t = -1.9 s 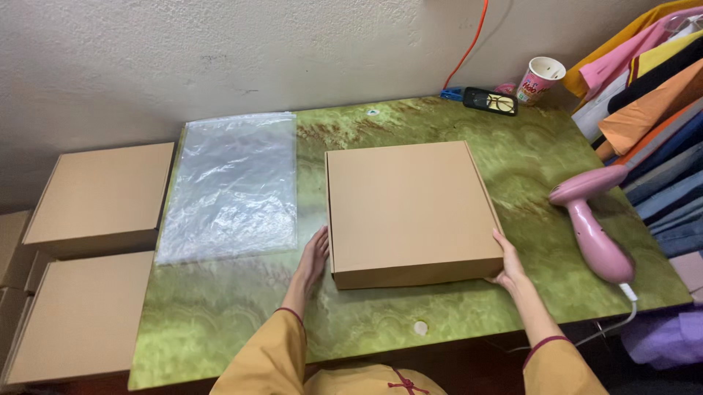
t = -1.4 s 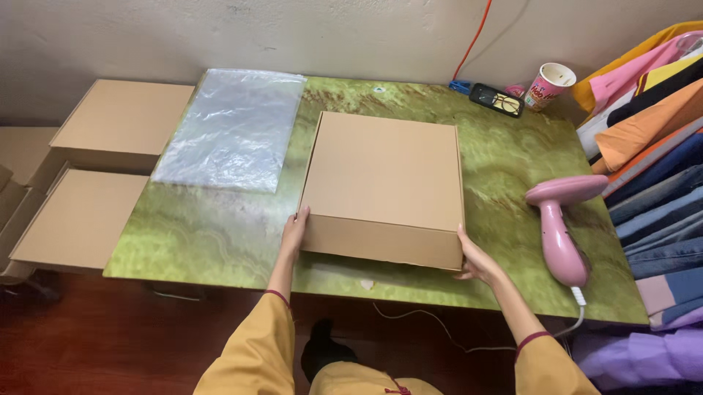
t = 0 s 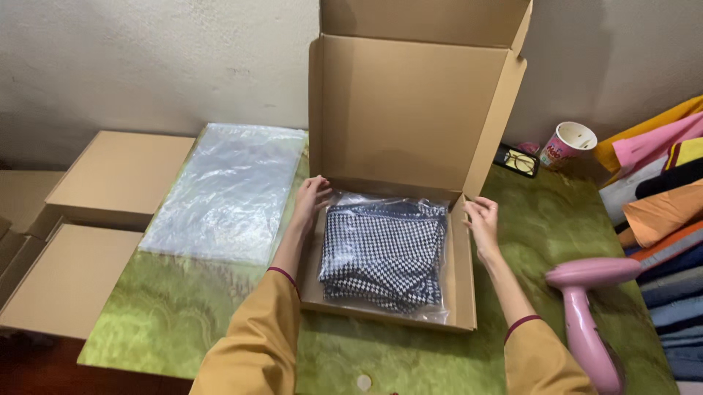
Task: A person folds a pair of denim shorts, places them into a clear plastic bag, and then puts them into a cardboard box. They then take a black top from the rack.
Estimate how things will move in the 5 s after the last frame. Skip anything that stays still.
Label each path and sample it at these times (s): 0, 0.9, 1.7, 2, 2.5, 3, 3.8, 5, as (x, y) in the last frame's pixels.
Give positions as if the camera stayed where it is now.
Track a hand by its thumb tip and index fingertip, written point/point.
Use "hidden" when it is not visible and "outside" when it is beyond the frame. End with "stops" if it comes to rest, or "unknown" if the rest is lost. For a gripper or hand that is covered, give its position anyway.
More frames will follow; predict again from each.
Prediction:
clear plastic zip bag: (384, 255) (381, 248) (387, 230) (383, 243) (387, 244) (389, 242) (415, 221) (376, 230)
black and white houndstooth jacket: (382, 255) (378, 246) (378, 228) (366, 239) (372, 240) (374, 240) (406, 250) (383, 273)
left hand: (321, 176)/(325, 180) (340, 259)/(322, 267) (325, 238)/(312, 233) (361, 231)/(353, 226) (414, 243)/(414, 236) (417, 237)/(416, 230) (381, 172)/(383, 174) (493, 172)/(478, 167)
right hand: (466, 204)/(479, 199) (423, 264)/(414, 269) (427, 234)/(454, 216) (404, 259)/(389, 252) (452, 251)/(461, 241) (485, 228)/(486, 222) (502, 194)/(499, 195) (482, 170)/(472, 175)

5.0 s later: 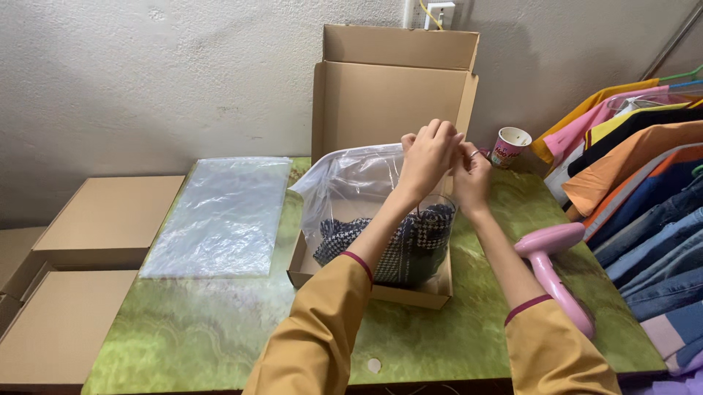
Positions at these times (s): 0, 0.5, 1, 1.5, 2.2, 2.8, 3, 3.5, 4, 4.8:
clear plastic zip bag: (379, 208) (393, 209) (387, 240) (385, 263) (363, 310) (374, 323) (369, 312) (370, 308) (376, 299) (366, 217)
black and white houndstooth jacket: (390, 244) (392, 243) (391, 260) (386, 288) (373, 296) (383, 307) (370, 299) (371, 300) (377, 288) (375, 225)
left hand: (463, 138)/(453, 138) (318, 151)/(312, 154) (300, 190)/(302, 189) (293, 205)/(292, 203) (292, 252)/(285, 251) (353, 317)/(322, 299) (324, 321)/(312, 318) (356, 326)/(364, 315) (369, 316)/(385, 294) (346, 187)/(338, 185)
right hand: (455, 145)/(449, 151) (476, 143)/(470, 146) (456, 210)/(456, 208) (456, 210)/(443, 217) (370, 374)/(382, 337) (357, 350)/(358, 343) (382, 309)/(385, 312) (412, 283)/(414, 282) (419, 276)/(419, 271) (459, 218)/(456, 219)

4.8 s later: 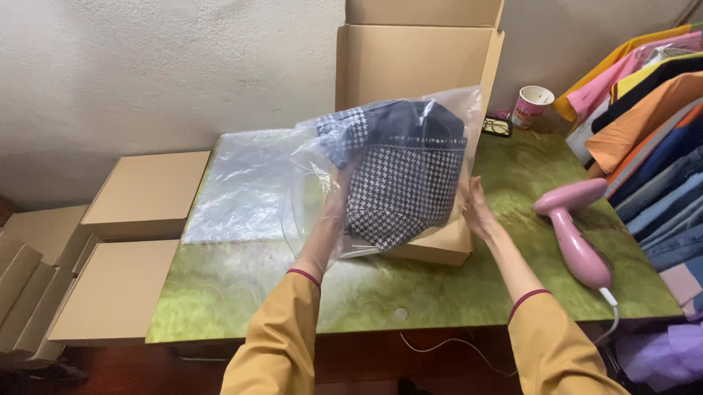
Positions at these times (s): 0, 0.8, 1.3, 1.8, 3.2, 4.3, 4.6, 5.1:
clear plastic zip bag: (390, 170) (417, 179) (432, 184) (414, 217) (400, 237) (400, 237) (400, 237) hidden
black and white houndstooth jacket: (401, 173) (378, 199) (335, 202) (263, 220) (273, 274) outside outside outside
left hand: (375, 136)/(363, 139) (334, 176)/(351, 176) (288, 184)/(301, 182) (214, 211)/(222, 202) (221, 252)/(242, 233) outside outside outside
right hand: (479, 166)/(475, 171) (504, 154)/(497, 169) (517, 172)/(510, 183) (499, 159)/(496, 170) (340, 242)/(334, 229) outside/(235, 358) outside outside

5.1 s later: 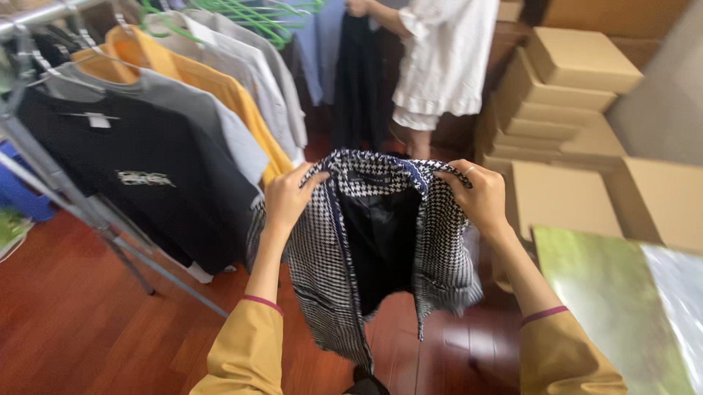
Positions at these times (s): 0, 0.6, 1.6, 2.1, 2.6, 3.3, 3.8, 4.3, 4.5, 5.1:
black and white houndstooth jacket: (368, 247) (334, 165) (299, 98) (300, 97) (357, 105) (347, 126) (344, 134) (363, 129) (347, 131) (345, 124)
green plastic hanger: hidden hidden (241, 5) (244, 1) outside (323, 1) (338, 50) (356, 75) (358, 75) (353, 69)
left hand: (325, 174)/(318, 168) (292, 114)/(280, 134) (259, 43)/(264, 54) (266, 68)/(254, 81) (312, 87)/(300, 103) (309, 89)/(292, 98) (303, 82)/(299, 89) (302, 70)/(305, 78) (293, 73)/(292, 83) (317, 77)/(310, 80)
right hand: (441, 174)/(448, 172) (367, 94)/(372, 103) (264, 45)/(266, 41) (275, 33)/(277, 41) (321, 28)/(324, 37) (359, 37)/(355, 46) (349, 46)/(340, 53) (355, 64)/(358, 70) (357, 65)/(360, 71) (351, 61)/(353, 68)

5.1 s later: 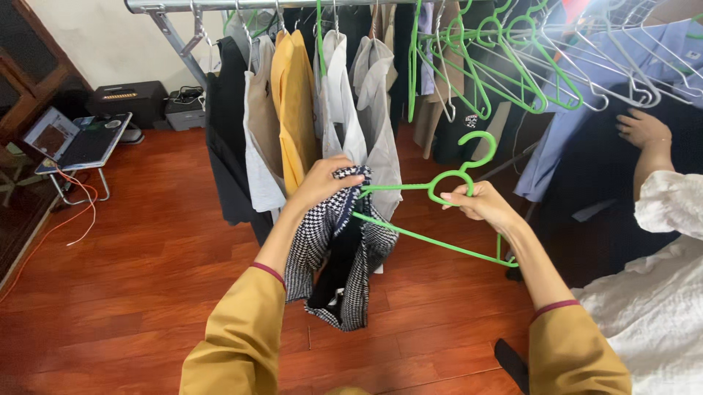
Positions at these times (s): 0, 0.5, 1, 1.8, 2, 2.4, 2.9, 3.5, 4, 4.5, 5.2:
black and white houndstooth jacket: (338, 247) (364, 241) (358, 229) (346, 233) (352, 237) (359, 229) (372, 217) (413, 240) (431, 247) (509, 249) (469, 237)
green plastic hanger: (439, 206) (418, 210) (409, 171) (396, 158) (391, 163) (349, 187) (381, 168) (424, 181) (456, 181) (523, 175) (466, 146)
left hand: (363, 181)/(358, 176) (416, 176)/(414, 162) (393, 146)/(384, 132) (362, 128)/(359, 132) (351, 130)/(353, 138) (332, 175)/(320, 167) (366, 154)/(344, 152) (363, 191)/(351, 175) (369, 192)/(356, 179) (447, 180)/(442, 161) (423, 113)/(416, 109)
right hand: (445, 197)/(442, 205) (420, 191)/(420, 200) (413, 228)/(424, 218) (375, 204)/(380, 180) (376, 205)/(383, 197) (430, 192)/(436, 185) (392, 199)/(404, 190) (461, 186)/(475, 181) (486, 199)/(497, 199) (575, 192)/(589, 194) (494, 185)/(496, 171)

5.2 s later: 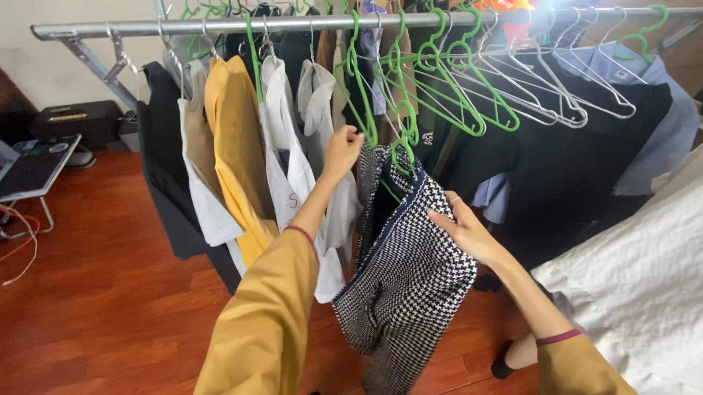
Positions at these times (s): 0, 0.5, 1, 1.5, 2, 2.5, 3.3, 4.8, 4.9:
black and white houndstooth jacket: (409, 263) (418, 246) (469, 252) (436, 230) (371, 181) (357, 161) (346, 171) (166, 374) hidden
green plastic hanger: (402, 170) (408, 157) (454, 168) (418, 149) (350, 74) (330, 62) (323, 63) hidden hidden
bunch of green plastic hangers: (423, 88) (433, 83) (454, 79) (437, 82) (437, 82) (437, 82) (437, 82) hidden hidden
left hand: (366, 134)/(360, 130) (400, 130)/(387, 114) (456, 107)/(450, 111) (356, 115)/(355, 116) (330, 114)/(329, 101) (327, 112)/(329, 99) (317, 109)/(315, 94) unknown
right hand: (430, 209)/(434, 194) (426, 203)/(429, 190) (480, 211)/(478, 202) (441, 186)/(441, 178) (361, 115)/(369, 108) (329, 99)/(349, 90) (332, 120)/(349, 102) unknown

